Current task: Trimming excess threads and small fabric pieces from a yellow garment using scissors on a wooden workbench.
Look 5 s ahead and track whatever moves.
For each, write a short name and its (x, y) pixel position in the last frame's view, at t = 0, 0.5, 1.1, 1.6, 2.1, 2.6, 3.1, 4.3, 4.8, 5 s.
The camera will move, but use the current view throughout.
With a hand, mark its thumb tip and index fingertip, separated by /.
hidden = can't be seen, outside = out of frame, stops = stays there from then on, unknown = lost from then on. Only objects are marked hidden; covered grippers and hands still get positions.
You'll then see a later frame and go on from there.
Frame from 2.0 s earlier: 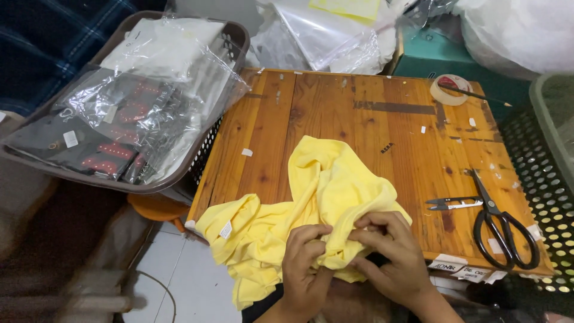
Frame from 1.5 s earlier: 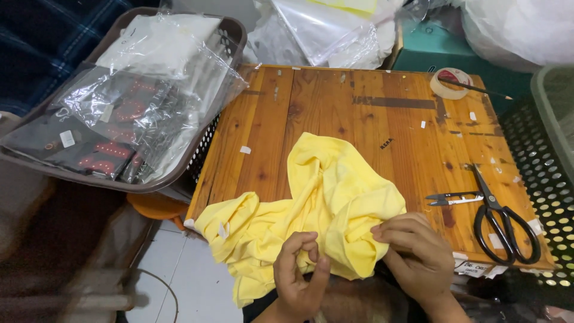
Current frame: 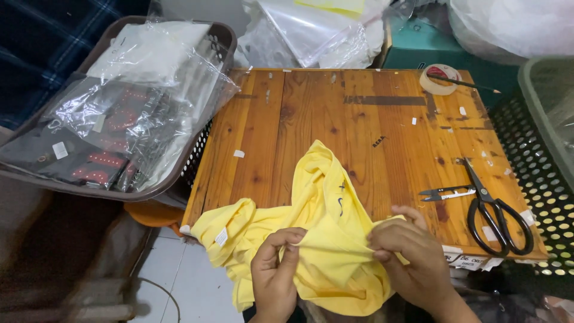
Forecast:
yellow T-shirt: (305, 233) (298, 223) (300, 221) (298, 222) (297, 218) (297, 224) (295, 220) (309, 215) stops
left hand: (293, 242)/(299, 241) (266, 218)/(277, 204) (244, 212)/(216, 193) (342, 257)/(347, 255) (326, 264)/(322, 234) (320, 264)/(330, 260) (321, 257)/(316, 245) (306, 242)/(300, 223) (367, 273)/(367, 268) (363, 267)/(367, 260)
right hand: (377, 249)/(375, 253) (362, 264)/(355, 240) (391, 270)/(403, 246) (363, 305)/(383, 283) (360, 262)/(363, 263) (371, 237)/(368, 244) (362, 260)/(365, 234) (396, 244)/(376, 205) (393, 257)/(376, 207) (381, 276)/(377, 204)

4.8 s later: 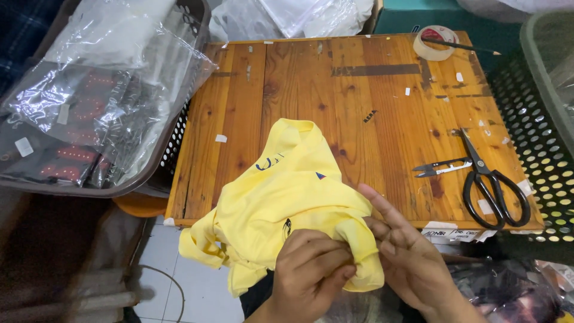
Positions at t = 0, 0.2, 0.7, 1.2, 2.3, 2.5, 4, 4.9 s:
small thread snips: (443, 167) (443, 167) (443, 167) (443, 167) (443, 167) (443, 167) (436, 169) (393, 224)
left hand: (351, 265)/(352, 258) (347, 258)/(352, 249) (336, 246)/(343, 252) (353, 254)/(348, 250) (358, 252)/(360, 230) (360, 252)/(362, 231) (360, 244)/(358, 240) (364, 242)/(361, 241)
right hand: (380, 245)/(362, 189) (366, 267)/(363, 187) (372, 250)/(365, 193) (369, 245)/(354, 199) (371, 246)/(359, 229) (371, 241)/(361, 231) (434, 181)/(429, 162) (393, 206)/(412, 232)

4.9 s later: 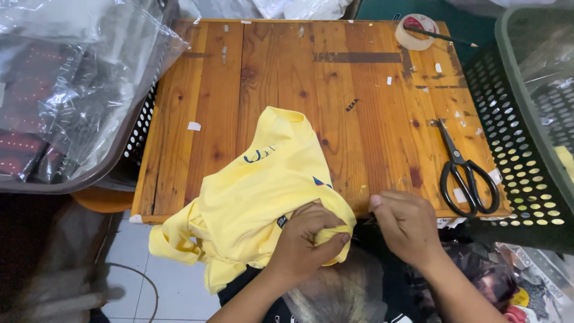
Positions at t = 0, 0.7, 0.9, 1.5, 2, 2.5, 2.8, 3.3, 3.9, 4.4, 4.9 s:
small thread snips: (377, 215) (356, 224) (355, 224) (352, 224) (352, 224) (350, 226) (350, 227) (350, 229) (349, 227) stops
left hand: (348, 235)/(344, 234) (350, 235)/(345, 235) (349, 235)/(345, 236) (348, 236)/(340, 238) (347, 236)/(340, 242) (347, 237)/(338, 241) (347, 237)/(338, 241) (346, 236)/(334, 240) stops
right hand: (377, 197)/(395, 224) (357, 205)/(370, 226) (356, 203)/(373, 226) (356, 204)/(369, 226) (358, 203)/(364, 224) (356, 203)/(371, 227) (358, 201)/(372, 226) (358, 204)/(372, 226) (357, 201)/(373, 223) (353, 203)/(369, 224) (349, 205)/(364, 223)

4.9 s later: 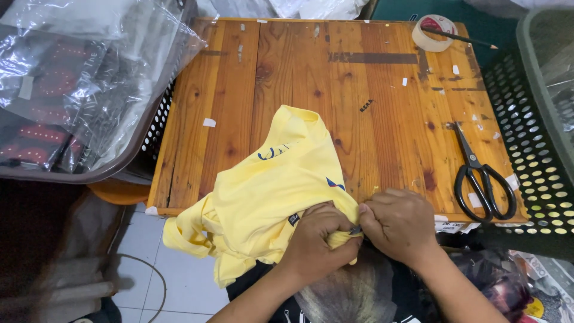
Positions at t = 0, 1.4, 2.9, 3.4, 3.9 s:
small thread snips: (359, 229) (370, 222) (385, 230) (470, 211) (396, 180)
left hand: (359, 238)/(347, 241) (363, 243)/(352, 225) (356, 239)/(345, 225) (355, 234)/(353, 236) (359, 237)/(354, 239)
right hand: (363, 205)/(377, 223) (376, 200)/(379, 221) (359, 226)/(359, 224) (452, 206)/(457, 221) (375, 181)/(396, 182)

